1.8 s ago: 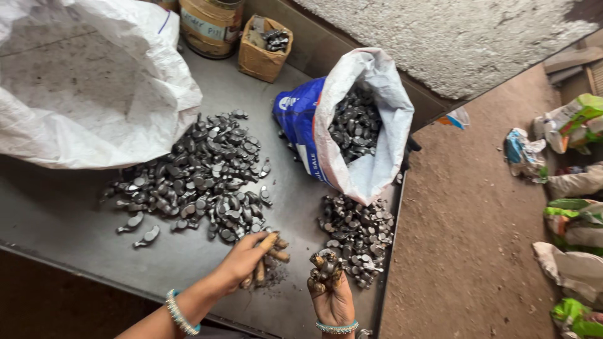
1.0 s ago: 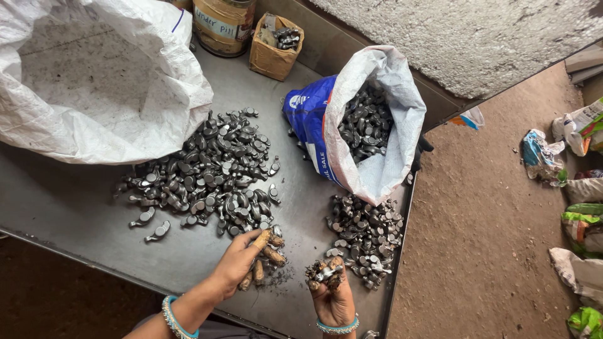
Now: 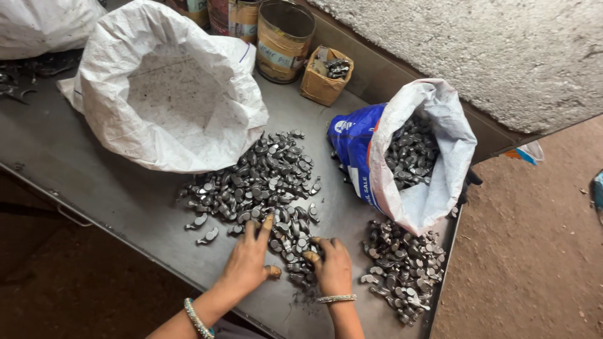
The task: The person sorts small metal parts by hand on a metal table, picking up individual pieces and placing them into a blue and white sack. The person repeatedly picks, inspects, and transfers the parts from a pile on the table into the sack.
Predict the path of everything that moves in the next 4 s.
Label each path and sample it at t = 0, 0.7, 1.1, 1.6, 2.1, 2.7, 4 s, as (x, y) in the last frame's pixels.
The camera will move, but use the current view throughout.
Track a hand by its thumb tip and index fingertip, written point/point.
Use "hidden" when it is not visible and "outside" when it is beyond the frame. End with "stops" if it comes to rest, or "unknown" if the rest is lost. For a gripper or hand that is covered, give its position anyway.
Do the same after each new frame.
small curved metal part: hidden (335, 282) (328, 286) (320, 284) (313, 291) hidden hidden
left hand: (276, 271)/(270, 215) (297, 262)/(295, 213) (317, 293)/(315, 278) (312, 282)/(310, 280) (303, 272)/(305, 282) (293, 296)/(284, 264) (314, 277)/(312, 277)
right hand: (308, 254)/(316, 240) (343, 292)/(349, 276) (336, 296)/(341, 278) (333, 290)/(329, 278) (327, 290)/(321, 284) (343, 276)/(349, 266) (338, 285)/(334, 274)

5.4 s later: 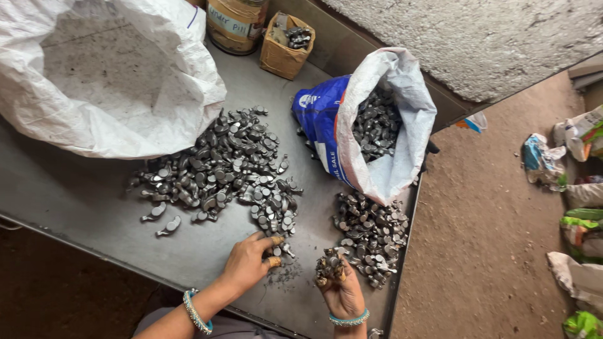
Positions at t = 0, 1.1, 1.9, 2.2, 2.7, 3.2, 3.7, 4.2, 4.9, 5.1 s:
handful of small metal parts: (272, 252) (269, 262) (276, 263) (275, 269) (257, 252) (257, 247) (258, 247) (245, 236) (250, 247) (250, 248)
left hand: (280, 261)/(281, 240) (270, 230)/(282, 243) (294, 255)/(291, 249) (288, 247)/(291, 252) (265, 229)/(268, 229) (270, 238)/(268, 223) (273, 234)/(277, 228) (262, 226)/(262, 212) (269, 245)/(259, 225) (269, 247)/(265, 225)
right hand: (336, 267)/(333, 254) (294, 260)/(299, 242) (307, 263)/(313, 252) (309, 258)/(306, 251) (278, 254)/(292, 241) (313, 257)/(309, 242) (319, 255)/(311, 249) (278, 227)/(294, 212) (328, 257)/(331, 231) (329, 256)/(332, 233)

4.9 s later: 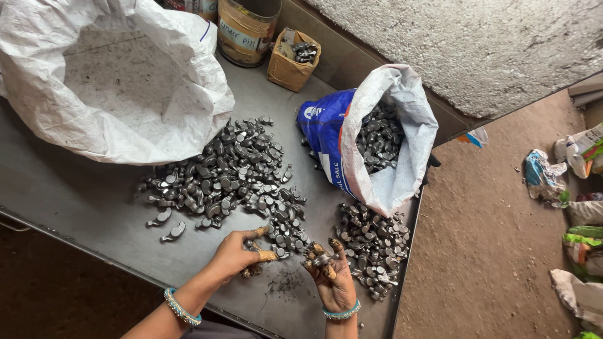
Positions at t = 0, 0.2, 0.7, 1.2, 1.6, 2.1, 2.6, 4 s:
handful of small metal parts: (252, 255) (251, 256) (252, 256) (251, 260) (251, 260) (273, 273) (266, 273) (338, 192)
left hand: (270, 253)/(260, 233) (270, 256)/(266, 234) (270, 254)/(269, 234) (274, 256)/(272, 238) (272, 256)/(272, 242) (277, 246)/(290, 256) (274, 248)/(284, 252) (351, 196)/(353, 197)
right hand: (329, 267)/(332, 242) (330, 267)/(334, 244) (303, 256)/(310, 235) (327, 266)/(327, 254) (332, 271)/(331, 251) (306, 249)/(313, 230) (316, 253)/(324, 239) (297, 258)/(305, 243)

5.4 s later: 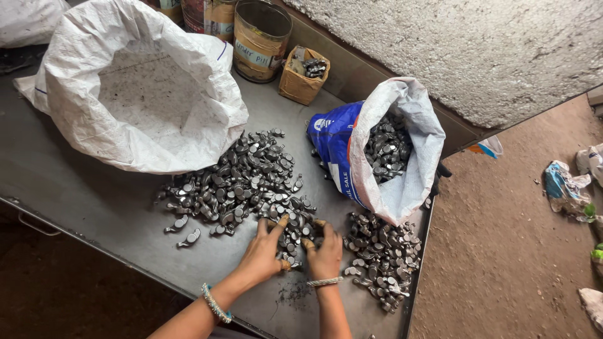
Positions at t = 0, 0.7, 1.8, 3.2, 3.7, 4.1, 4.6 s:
left hand: (286, 265)/(285, 216) (303, 276)/(306, 250) (284, 270)/(281, 230) (301, 276)/(301, 263) (284, 274)/(288, 236) (279, 276)/(289, 247) (287, 282)/(287, 250)
right hand: (307, 241)/(319, 226) (325, 271)/(335, 263) (324, 249)/(329, 237) (323, 274)/(323, 265) (299, 257)/(312, 245) (312, 261)/(328, 250) (339, 267)/(335, 255)

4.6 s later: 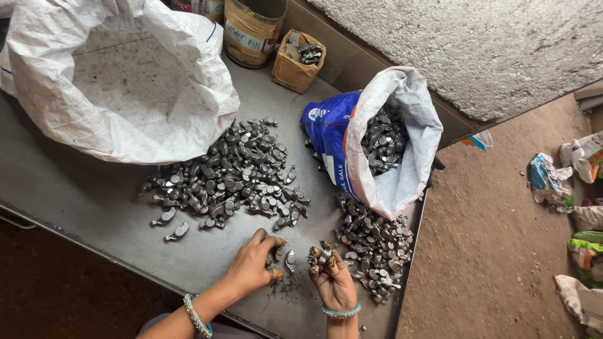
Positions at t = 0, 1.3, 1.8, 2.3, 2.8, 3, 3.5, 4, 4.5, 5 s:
handful of small metal parts: (322, 255) (316, 262) (321, 264) (320, 264) (320, 262) (323, 268) hidden hidden hidden hidden
handful of small metal parts: hidden hidden hidden hidden hidden (295, 223) (282, 247) (277, 251) (276, 256) (275, 258)
left hand: (279, 275)/(279, 243) (282, 251)/(278, 240) (286, 252)/(284, 251) (282, 235)/(285, 238) (283, 237)/(296, 194) (278, 238)/(296, 209) (276, 264)/(281, 231) (292, 266)/(282, 243) (291, 262)/(286, 251) (291, 266)/(288, 252)
right hand: (332, 259)/(327, 247) (325, 259)/(319, 247) (330, 258)/(323, 255) (290, 260)/(299, 244) (329, 261)/(324, 250) (332, 269)/(326, 253) (339, 242)/(345, 228) (314, 246)/(313, 237) (313, 257)/(312, 248) (321, 254)/(320, 245)

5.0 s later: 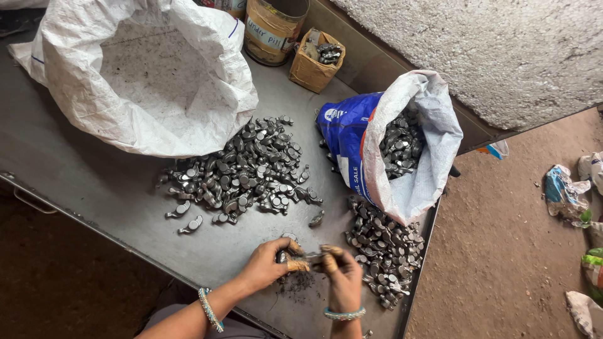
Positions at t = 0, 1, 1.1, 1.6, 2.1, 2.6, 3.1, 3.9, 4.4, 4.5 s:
handful of small metal parts: (284, 256) (286, 249) (287, 250) (286, 250) (261, 236) (281, 255) (282, 256) (265, 243) (279, 261) (279, 261)
small curved metal part: hidden hidden hidden hidden hidden hidden hidden (297, 246) (311, 258) (310, 257)
left hand: (299, 265)/(296, 251) (302, 262)/(293, 240) (302, 263)/(293, 241) (302, 261)/(294, 240) (277, 231)/(268, 219) (301, 261)/(291, 248) (297, 258)/(293, 253) (280, 233)/(274, 231) (298, 254)/(290, 257) (297, 252)/(291, 257)
right hand: (330, 255)/(329, 246) (324, 257)/(338, 233) (323, 260)/(338, 236) (333, 256)/(338, 243) (285, 238)/(288, 228) (319, 252)/(321, 244) (322, 253)/(315, 247) (295, 254)/(301, 240) (316, 267)/(321, 249) (316, 266)/(319, 250)

